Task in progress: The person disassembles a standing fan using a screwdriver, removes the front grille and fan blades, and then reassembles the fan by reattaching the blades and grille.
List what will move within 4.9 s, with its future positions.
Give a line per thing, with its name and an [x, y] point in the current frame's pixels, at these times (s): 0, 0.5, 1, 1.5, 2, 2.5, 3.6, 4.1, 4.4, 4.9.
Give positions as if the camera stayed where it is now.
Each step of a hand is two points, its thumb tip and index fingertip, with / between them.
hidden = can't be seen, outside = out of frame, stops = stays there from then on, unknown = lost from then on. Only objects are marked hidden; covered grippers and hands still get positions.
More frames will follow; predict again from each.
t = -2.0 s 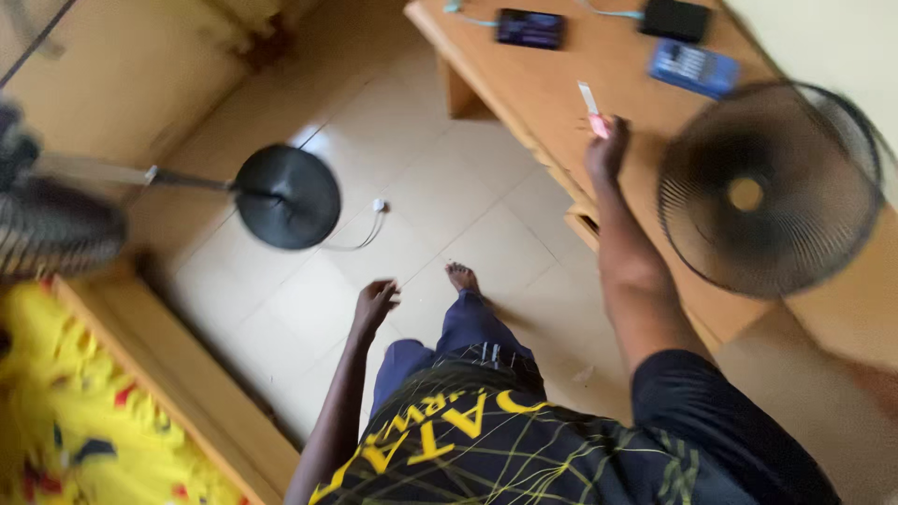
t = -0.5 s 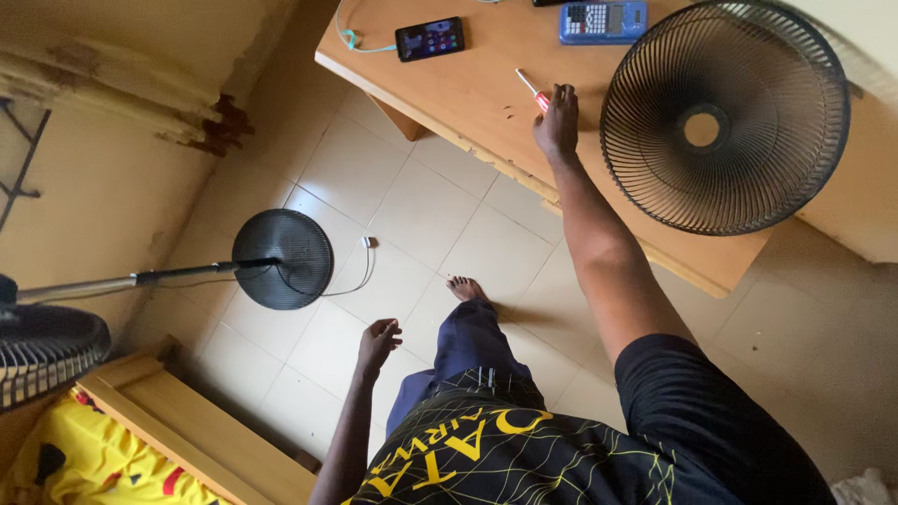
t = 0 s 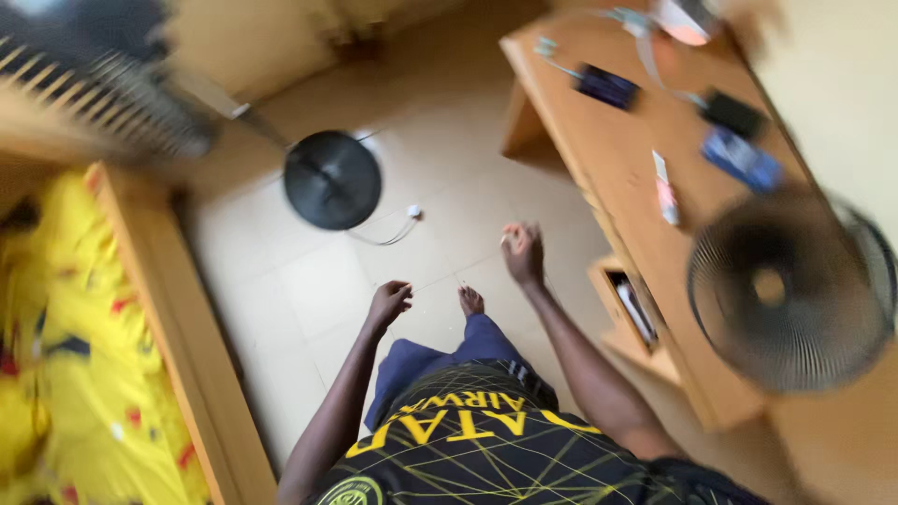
round black blade cap: hidden hidden hidden [26, 126] [19, 107] [3, 105] [82, 111] outside [24, 111] [46, 113]
three-blade fan propeller: hidden hidden [157, 91] [157, 91] [161, 81] [149, 82] [148, 93] [143, 98] [134, 94] [128, 97]
left hand: [411, 284]/[412, 284] [291, 316]/[283, 304] [157, 278]/[157, 264] [101, 169]/[108, 163] [99, 111]/[114, 114] [99, 113]/[101, 112] [136, 105]/[143, 133] [76, 127]/[60, 110] [105, 124]/[101, 111] [97, 107]/[141, 132]
right hand: [505, 237]/[507, 232] [311, 275]/[307, 263] [149, 255]/[144, 244] [71, 153]/[77, 117] [74, 107]/[104, 109] [71, 105]/[100, 107] [107, 122]/[101, 85] [111, 126]/[108, 91] stops

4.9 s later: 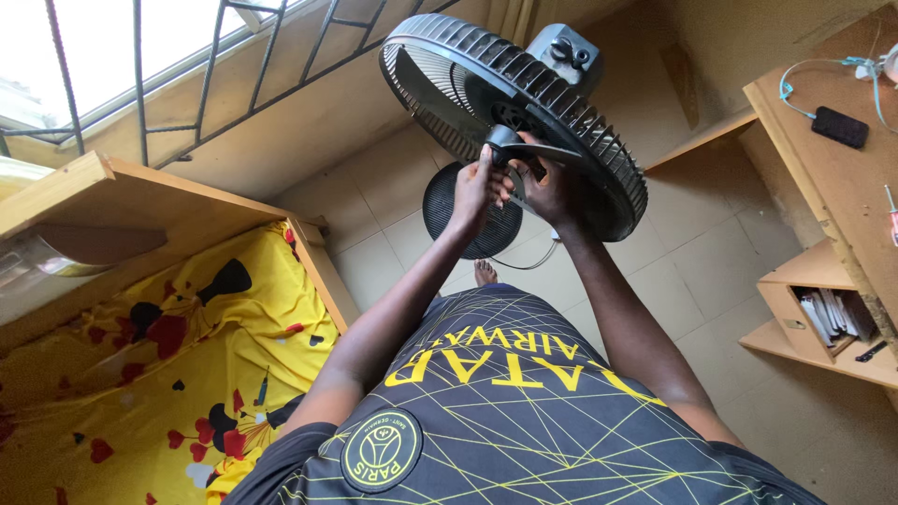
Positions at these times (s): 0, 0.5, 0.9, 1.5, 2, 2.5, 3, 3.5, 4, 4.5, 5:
round black blade cap: [495, 153] [493, 154] [495, 156] [493, 152] [495, 155] [460, 175] [449, 185] [506, 229] [664, 216] [752, 235] [848, 212]
three-blade fan propeller: [505, 139] [504, 138] [507, 141] [503, 138] [505, 137] [509, 136] [442, 97] stops
left hand: [484, 147]/[506, 170] [482, 172]/[477, 155] [501, 174]/[490, 161] [486, 152]/[492, 158] [498, 171]/[488, 155] [446, 186]/[460, 175] [436, 203]/[453, 174] [501, 221]/[526, 222] [702, 209]/[704, 203] [830, 242]/[847, 207] [803, 194]/[793, 187]
right hand: [512, 163]/[521, 134] [512, 164]/[521, 134] [512, 163]/[522, 133] [511, 163]/[521, 134] [513, 160]/[522, 130] [518, 163]/[528, 133] [550, 188]/[559, 169] [574, 201]/[568, 196] [705, 223]/[747, 197] [800, 242]/[825, 234] outside

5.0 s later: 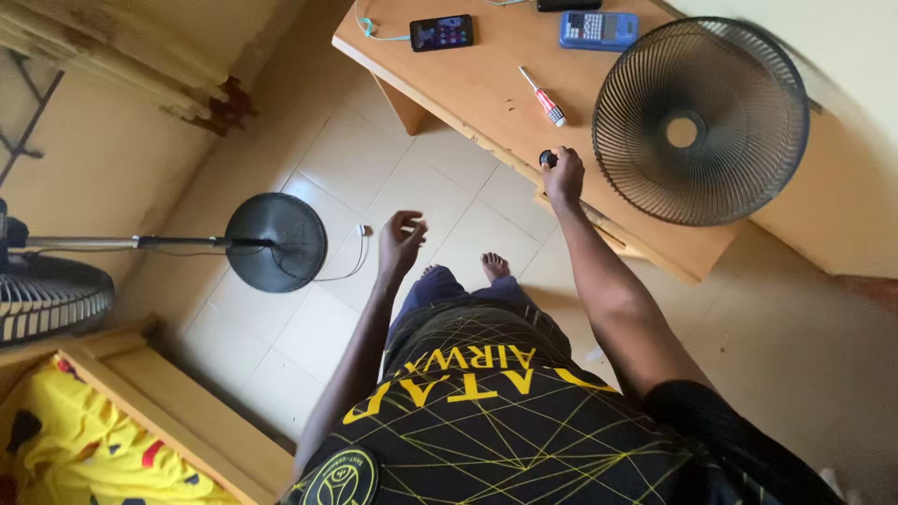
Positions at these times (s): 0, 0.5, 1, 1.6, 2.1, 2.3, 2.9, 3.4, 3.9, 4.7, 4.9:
round black blade cap: [547, 159] [531, 135] [542, 186] stops
three-blade fan propeller: [48, 291] [48, 291] [48, 291] [48, 291] [48, 291] [48, 291] [131, 293] [131, 289] [147, 289] [170, 298] [168, 299]
left hand: [424, 222]/[420, 214] [408, 251]/[401, 247] [342, 350]/[338, 345] outside [110, 487]/[121, 473] [36, 435]/[59, 418] [35, 378]/[44, 357] [57, 366]/[66, 357] [74, 352]/[88, 343] [103, 322]/[118, 317] [113, 319]/[126, 315]
right hand: [545, 161]/[553, 152] [529, 136]/[536, 113] [416, 286]/[414, 281] [239, 501]/[237, 497] [120, 496]/[130, 483] [87, 476]/[97, 458] [24, 412]/[33, 378] [22, 396]/[13, 378] [32, 396]/[12, 376] [47, 403]/[26, 385] [26, 415]/[2, 396]

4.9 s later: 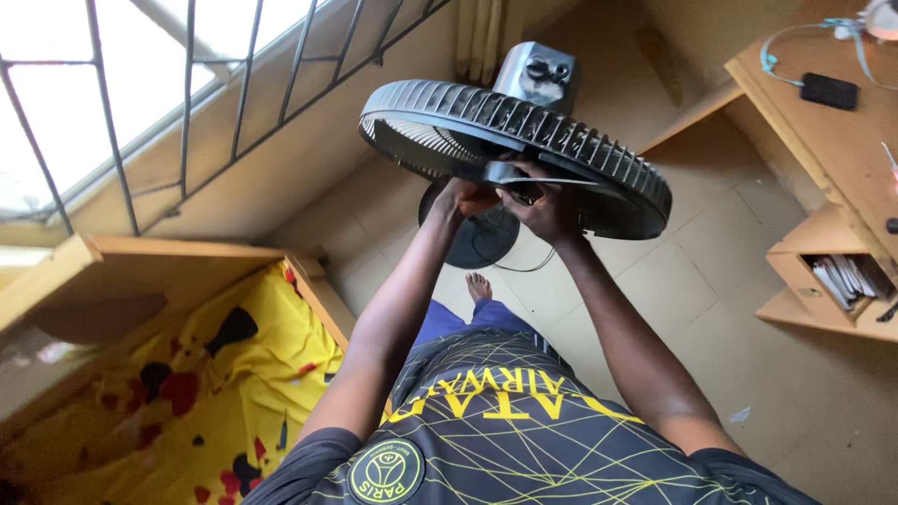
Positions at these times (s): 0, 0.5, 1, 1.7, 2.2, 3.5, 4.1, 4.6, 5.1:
three-blade fan propeller: [501, 171] [503, 173] [505, 174] [494, 174] [487, 169] [470, 158] [458, 159] [393, 222] [349, 248]
left hand: [497, 159]/[507, 161] [493, 159]/[502, 160] [496, 153]/[504, 156] [496, 176]/[501, 183] [484, 173]/[494, 187] [482, 169]/[488, 174] [480, 154]/[483, 157] [382, 227]/[404, 216] [335, 240]/[358, 223]
right hand: [498, 193]/[505, 163] [499, 195]/[509, 163] [497, 193]/[509, 165] [495, 191]/[505, 164] [538, 168]/[510, 167] [518, 162]/[497, 163] [508, 148]/[492, 154] [515, 154]/[498, 156] [433, 263]/[428, 257]

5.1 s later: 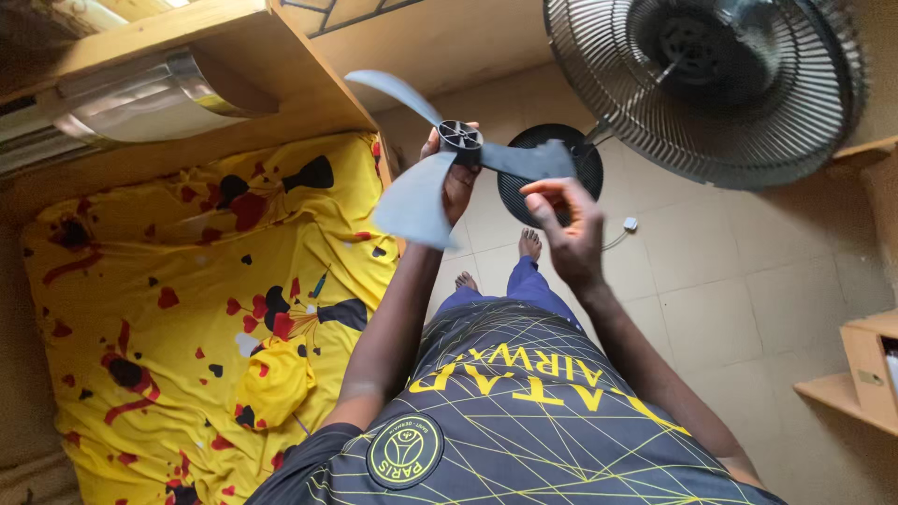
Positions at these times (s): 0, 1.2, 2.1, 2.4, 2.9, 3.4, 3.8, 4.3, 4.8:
three-blade fan propeller: [459, 142] [640, 255] [771, 279] outside outside outside outside outside outside
left hand: [432, 132]/[462, 124] [576, 265]/[580, 215] [633, 243]/[636, 252] [775, 228]/[762, 234] [813, 224]/[789, 224] [752, 240]/[723, 242] outside outside [784, 315]/[773, 285]
right hand: [536, 196]/[529, 188] [617, 313]/[631, 282] [741, 326]/[772, 302] [861, 371]/outside outside outside outside outside [860, 321]/[881, 310]

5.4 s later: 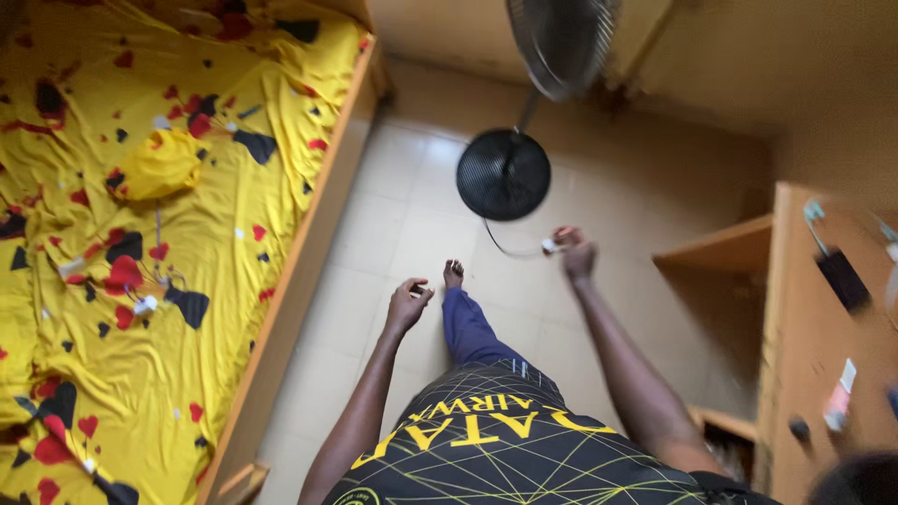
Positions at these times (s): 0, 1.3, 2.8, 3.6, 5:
left hand: [432, 291]/[425, 283] outside/[580, 13] outside [583, 0]/[581, 22] outside/[571, 19]
right hand: [562, 222]/[558, 231] outside outside outside [637, 35]/outside

